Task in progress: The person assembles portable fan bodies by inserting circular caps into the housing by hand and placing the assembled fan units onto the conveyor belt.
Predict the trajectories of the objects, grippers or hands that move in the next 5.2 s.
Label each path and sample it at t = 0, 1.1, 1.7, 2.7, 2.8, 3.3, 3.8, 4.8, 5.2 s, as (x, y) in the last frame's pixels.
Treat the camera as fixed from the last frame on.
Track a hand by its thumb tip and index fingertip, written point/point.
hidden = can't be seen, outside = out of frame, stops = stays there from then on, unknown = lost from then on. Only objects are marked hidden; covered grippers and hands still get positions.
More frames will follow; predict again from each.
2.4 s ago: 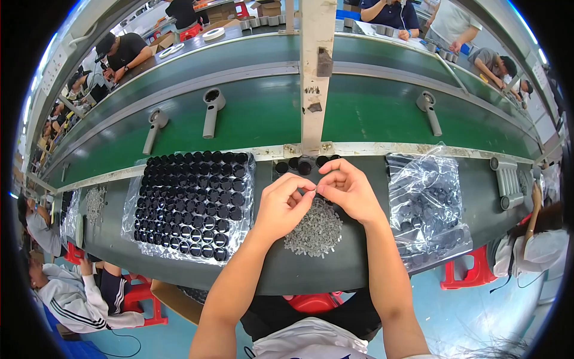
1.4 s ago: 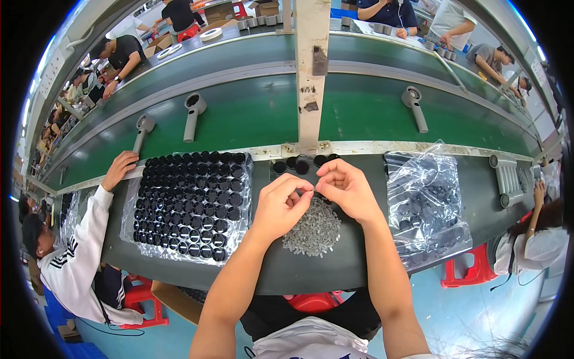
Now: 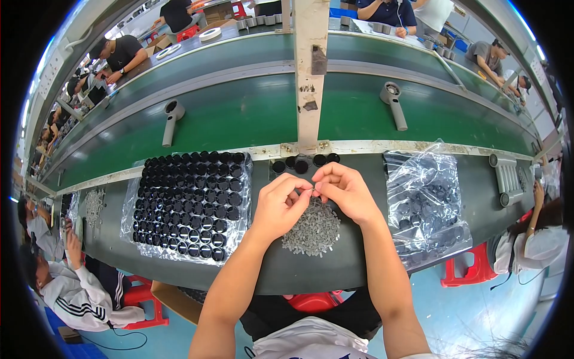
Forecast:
gray portable fan body: (393, 101) (375, 97) (362, 117) (286, 176) (283, 174) (282, 171) (278, 170) (283, 164) (281, 164)
small gray plastic piece: (314, 188) hidden hidden (308, 174) (303, 170) hidden hidden hidden hidden
left hand: (307, 192)/(308, 188) (309, 191)/(309, 188) (308, 187)/(308, 185) (302, 184)/(282, 144) (303, 184)/(283, 144) (305, 182)/(282, 145) (300, 179)/(277, 148) (301, 174)/(274, 149) (298, 177)/(272, 154)
right hand: (318, 186)/(316, 181) (378, 114)/(377, 112) (368, 128)/(365, 128) (316, 182)/(313, 171) (311, 176)/(308, 166) (306, 182)/(302, 175) (301, 181)/(291, 169) (243, 215)/(241, 208) (239, 214)/(241, 204)

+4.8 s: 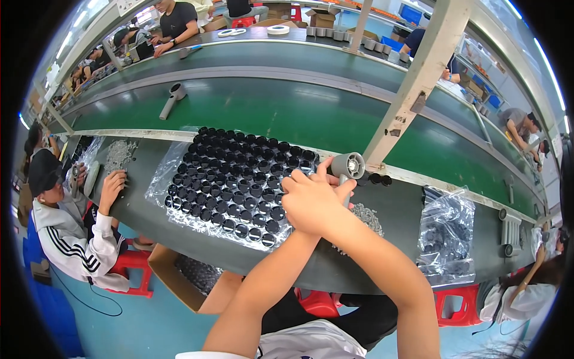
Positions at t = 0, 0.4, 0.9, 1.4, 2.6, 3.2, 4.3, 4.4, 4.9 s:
gray portable fan body: (347, 172) (344, 172) (342, 165) (340, 178) (352, 188) stops
black circular cap: hidden hidden (333, 183) (374, 181) (371, 180) (363, 175) stops
left hand: (354, 186)/(333, 157) (351, 187)/(328, 161) (340, 174)/(323, 154) (345, 180)/(326, 159) (360, 196)/(341, 162) (359, 192)/(339, 161) stops
right hand: (298, 209)/(297, 203) (291, 207)/(293, 199) (342, 172)/(335, 177) (373, 183)/(372, 174) (375, 179)/(378, 170) (363, 183)/(364, 171) stops

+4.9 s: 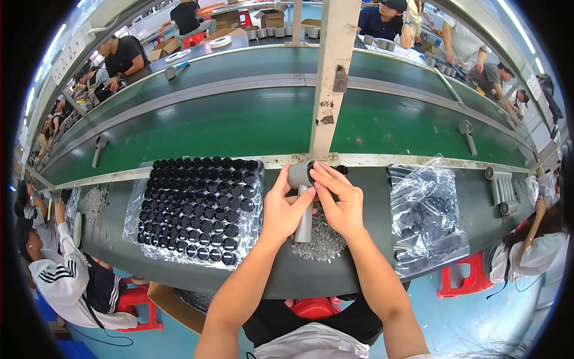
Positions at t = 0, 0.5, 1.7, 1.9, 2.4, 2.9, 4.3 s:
gray portable fan body: (302, 186) (302, 186) (302, 186) (301, 187) (313, 184) (311, 191) (307, 201)
black circular cap: (313, 171) (313, 172) (314, 175) (310, 177) (321, 189) (326, 190) (326, 196)
left hand: (313, 189)/(289, 163) (312, 190)/(290, 164) (313, 188)/(293, 161) (309, 185)/(294, 162) (318, 196)/(303, 164) (315, 197)/(305, 167) (317, 198)/(314, 174)
right hand: (320, 182)/(314, 171) (320, 182)/(314, 171) (319, 185)/(322, 161) (316, 188)/(320, 164) (324, 186)/(327, 159) (328, 183)/(319, 165) (322, 193)/(311, 170)

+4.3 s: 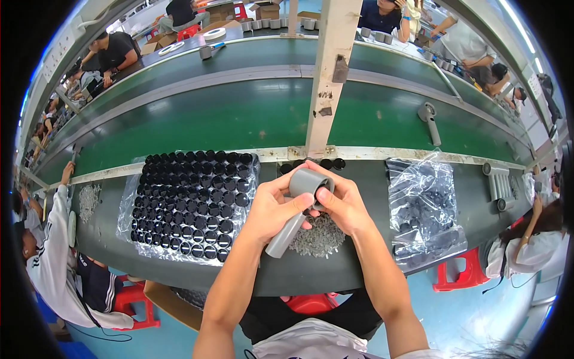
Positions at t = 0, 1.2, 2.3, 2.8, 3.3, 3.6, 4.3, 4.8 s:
gray portable fan body: (303, 196) (302, 188) (322, 238) (336, 288) (301, 279) (241, 189) (236, 113) (180, 121)
black circular cap: (323, 191) (307, 199) (337, 239) (348, 297) (316, 288) (255, 172) (232, 115) (173, 122)
left hand: (314, 194)/(311, 168) (304, 201)/(295, 169) (331, 253)/(327, 211) (335, 312)/(348, 262) (318, 302)/(314, 265) (254, 176)/(253, 174) (235, 105)/(225, 121) (371, 171)/(374, 163)
right hand: (319, 188)/(307, 164) (304, 212)/(305, 169) (502, 202)/(498, 199) unknown

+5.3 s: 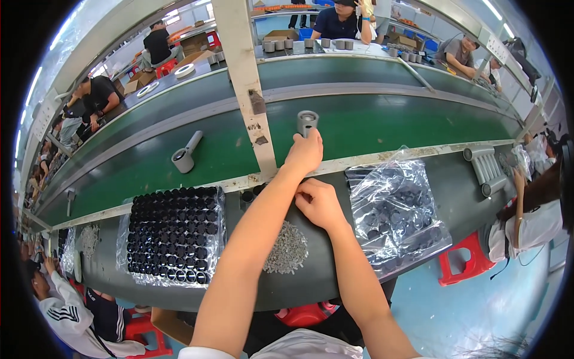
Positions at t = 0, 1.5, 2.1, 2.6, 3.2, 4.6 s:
gray portable fan body: (308, 127) (244, 211) (236, 212) (222, 201) (224, 199) (230, 220)
black circular cap: hidden hidden hidden hidden (207, 211) (257, 195)
left hand: (321, 145)/(316, 142) (273, 231)/(267, 219) (267, 225)/(263, 215) (252, 205)/(257, 214) (252, 206)/(259, 202) (256, 219)/(254, 203)
right hand: (298, 197)/(295, 190) (271, 219)/(267, 210) (271, 224)/(255, 205) (219, 234)/(213, 231) (206, 201)/(206, 211) (262, 201)/(255, 186)

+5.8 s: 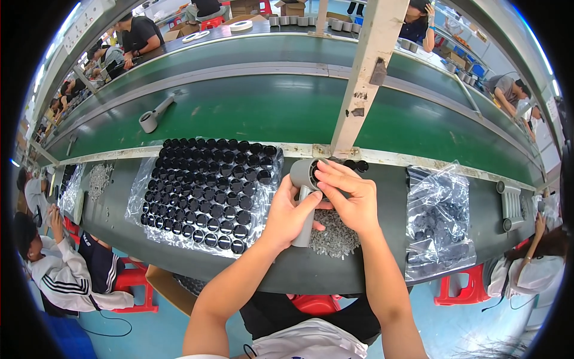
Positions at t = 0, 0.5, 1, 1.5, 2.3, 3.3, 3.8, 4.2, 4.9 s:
gray portable fan body: (305, 188) (300, 189) (309, 191) (311, 186) (315, 188) (340, 247) (351, 258) (345, 263) (250, 106)
black circular cap: (317, 171) (307, 175) (319, 187) (318, 191) (319, 202) (347, 249) (357, 258) (353, 267) (248, 104)
left hand: (319, 193)/(312, 172) (306, 181)/(300, 169) (317, 192)/(305, 173) (316, 195)/(305, 166) (312, 204)/(304, 165) (344, 230)/(354, 222) (356, 255)/(366, 242) (355, 269)/(359, 240) (250, 98)/(250, 107)
right hand: (322, 187)/(318, 172) (325, 192)/(314, 168) (322, 185)/(330, 154) (322, 186)/(319, 165) (317, 210)/(320, 164) unknown

